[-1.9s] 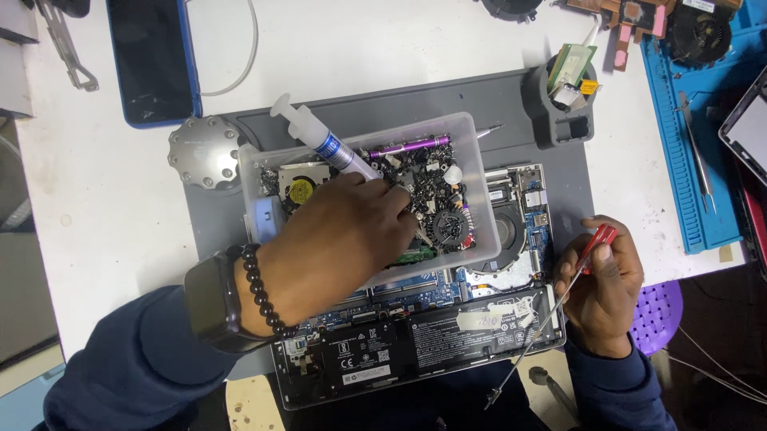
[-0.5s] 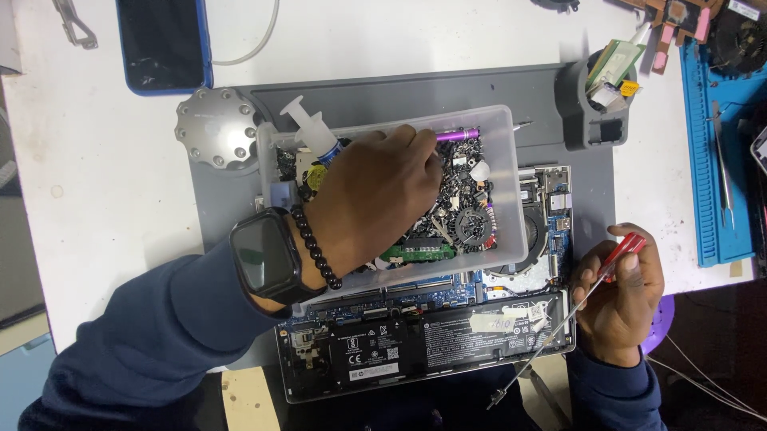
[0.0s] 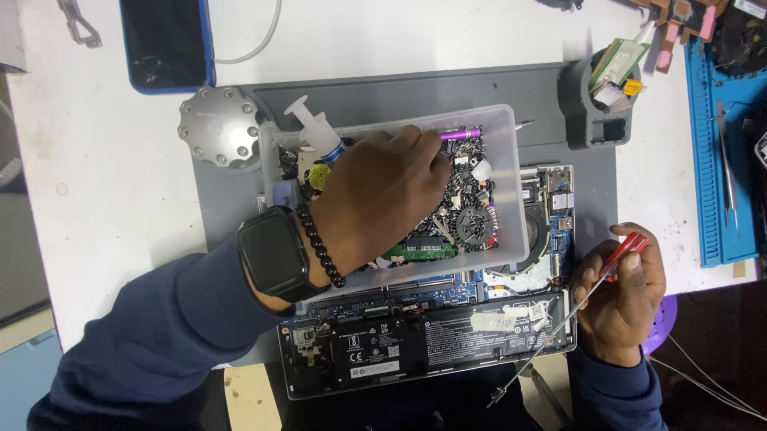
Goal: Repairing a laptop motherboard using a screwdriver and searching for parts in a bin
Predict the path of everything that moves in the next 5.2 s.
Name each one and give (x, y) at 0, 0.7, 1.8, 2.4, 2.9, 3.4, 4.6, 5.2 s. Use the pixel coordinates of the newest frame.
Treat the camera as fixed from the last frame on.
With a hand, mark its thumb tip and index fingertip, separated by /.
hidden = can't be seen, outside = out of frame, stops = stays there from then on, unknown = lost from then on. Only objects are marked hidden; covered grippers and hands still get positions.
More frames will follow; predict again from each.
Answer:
red-handled screwdriver: (592, 291) (586, 291) (583, 300) outside outside outside (708, 422) outside
left hand: (422, 169)/(423, 170) (431, 160)/(427, 163) (450, 272)/(437, 246) outside outside outside (379, 411)/(373, 393) (323, 366)/(316, 355)
right hand: (631, 255)/(614, 233) (636, 251)/(617, 224) (628, 262)/(617, 235) outside outside outside outside outside

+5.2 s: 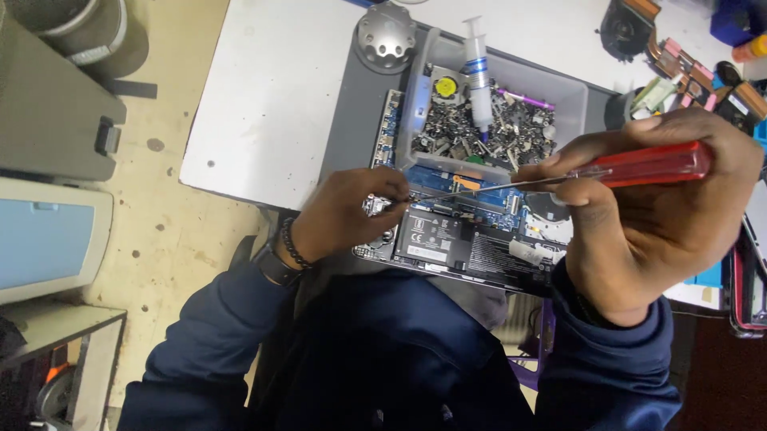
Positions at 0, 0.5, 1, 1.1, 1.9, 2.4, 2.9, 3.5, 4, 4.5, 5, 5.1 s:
red-handled screwdriver: (563, 180) (515, 156) (522, 151) (524, 150) (519, 161) (534, 184) (534, 172) hidden hidden (522, 177) (533, 177) (520, 190)
left hand: (407, 209)/(406, 196) (411, 212)/(416, 185) (406, 206)/(414, 183) (404, 206)/(413, 185) (398, 203)/(413, 190) (390, 183)/(411, 169) (460, 191)/(518, 182) (442, 201)/(491, 221) (472, 189)/(474, 172) (514, 205)/(525, 198) (511, 201)/(505, 222) (531, 245)/(544, 208)
right hand: (590, 165)/(652, 139) (536, 138)/(561, 109) (508, 134)/(547, 90) (514, 131)/(548, 91) (493, 160)/(538, 134) (511, 191)/(553, 116) (487, 172)/(578, 172) (493, 225)/(557, 192) (491, 170)/(542, 137) (625, 138)/(551, 157) (527, 166)/(600, 173) (532, 150)/(601, 171)

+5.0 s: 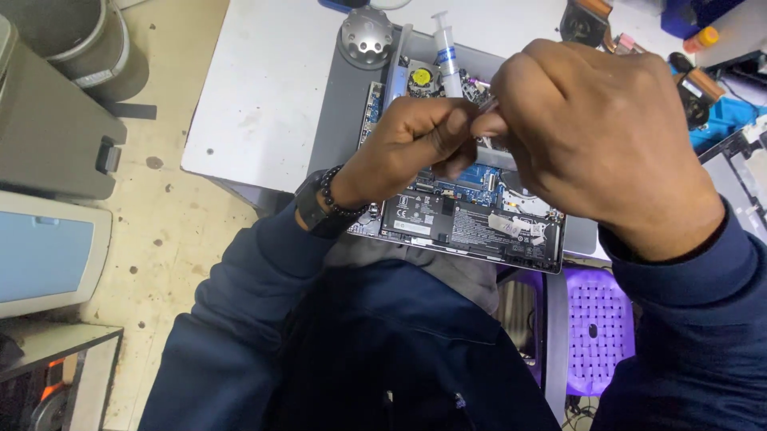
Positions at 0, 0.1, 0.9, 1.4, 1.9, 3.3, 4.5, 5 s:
red-handled screwdriver: (483, 114) (474, 127) (563, 167) (741, 194) (737, 177) (674, 175) (601, 178) (598, 188)
left hand: (461, 123)/(466, 159) (479, 157)/(496, 141) (445, 182)/(437, 145) (402, 232)/(402, 198) (411, 235)/(400, 208) (521, 230)/(520, 223) (533, 166)/(534, 166) (528, 175)/(523, 188)
right hand: (479, 107)/(541, 110) (484, 96)/(542, 110) (572, 173)/(608, 144) outside outside (719, 186)/outside (649, 204)/(684, 208) (647, 208)/(683, 212)

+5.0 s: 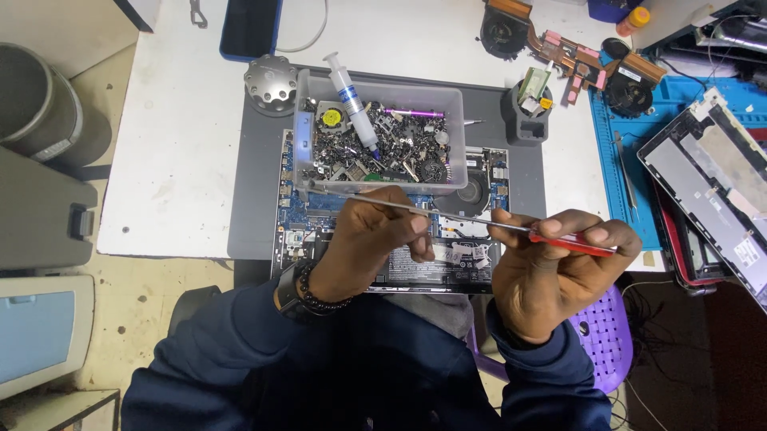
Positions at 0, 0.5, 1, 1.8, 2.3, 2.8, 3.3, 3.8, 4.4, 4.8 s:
red-handled screwdriver: (497, 224) (626, 235) (648, 323) (640, 314) (648, 273) (558, 194) (473, 205) (479, 216) (445, 186) (417, 179)
left hand: (423, 221)/(422, 234) (451, 256)/(456, 241) (439, 236)/(442, 228) (436, 237)/(443, 232) (437, 236)/(438, 231) (396, 212)/(389, 215) (372, 219)/(369, 234) (376, 226)/(378, 226) (379, 227)/(370, 233) (369, 224)/(372, 222)
right hand: (552, 238)/(590, 239) (659, 250)/(708, 243) outside/(753, 366) (762, 393)/(734, 351) (754, 314)/(752, 280) (617, 187)/(697, 165) (502, 200)/(565, 177) (512, 211)/(570, 193) (461, 168)/(490, 134) (426, 160)/(451, 117)

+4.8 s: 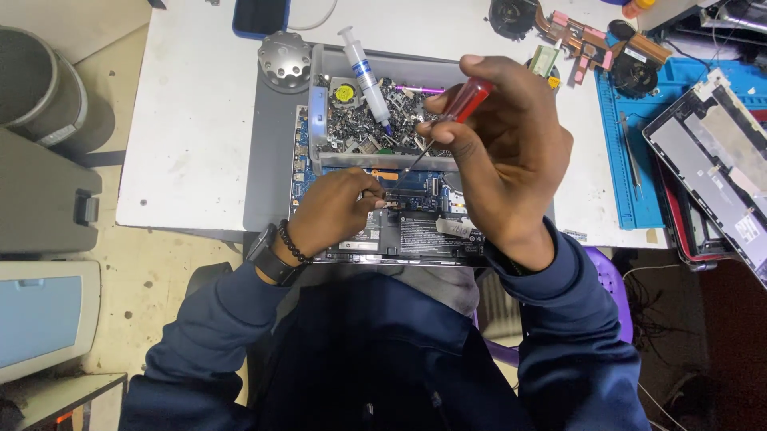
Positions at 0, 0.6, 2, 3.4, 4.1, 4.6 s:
red-handled screwdriver: (436, 134) (520, 124) (597, 178) (563, 171) (530, 162) (515, 162)
left hand: (378, 200)/(381, 198) (388, 200)/(387, 202) (385, 186)/(392, 185) (390, 185)/(389, 181) (392, 201)/(387, 169) (382, 194)/(396, 149)
right hand: (444, 116)/(471, 71) (550, 100)/(602, 59) (666, 175)/(742, 158) (609, 170)/(670, 131) (574, 156)/(628, 116) (560, 153)/(606, 114)

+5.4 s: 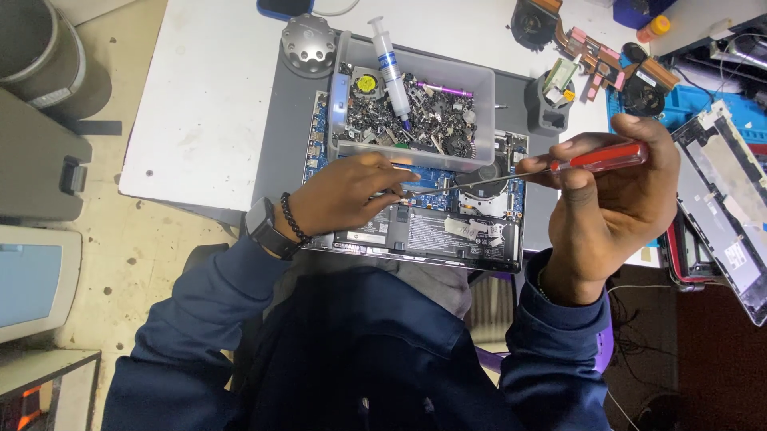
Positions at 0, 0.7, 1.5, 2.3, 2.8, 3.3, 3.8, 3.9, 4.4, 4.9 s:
red-handled screwdriver: (539, 171) (509, 144) (462, 125) (452, 126) (457, 133) (466, 155) (475, 168) (471, 177) (474, 183) (473, 170)
left hand: (398, 198)/(413, 176) (398, 195)/(410, 170) (394, 204)/(404, 174) (388, 204)/(386, 189) (388, 200)/(388, 188) (383, 209)/(408, 166) (489, 206)/(469, 141) (502, 202)/(482, 147) (465, 175)/(471, 205) (469, 182)/(478, 196)
right hand: (578, 173)/(623, 126) (550, 134)/(597, 95) (483, 118)/(495, 68) (467, 106)/(478, 57) (474, 119)/(479, 73) (455, 152)/(497, 106) (510, 159)/(534, 136) (498, 189)/(529, 154) (538, 159)/(518, 149) (462, 191)/(499, 116)

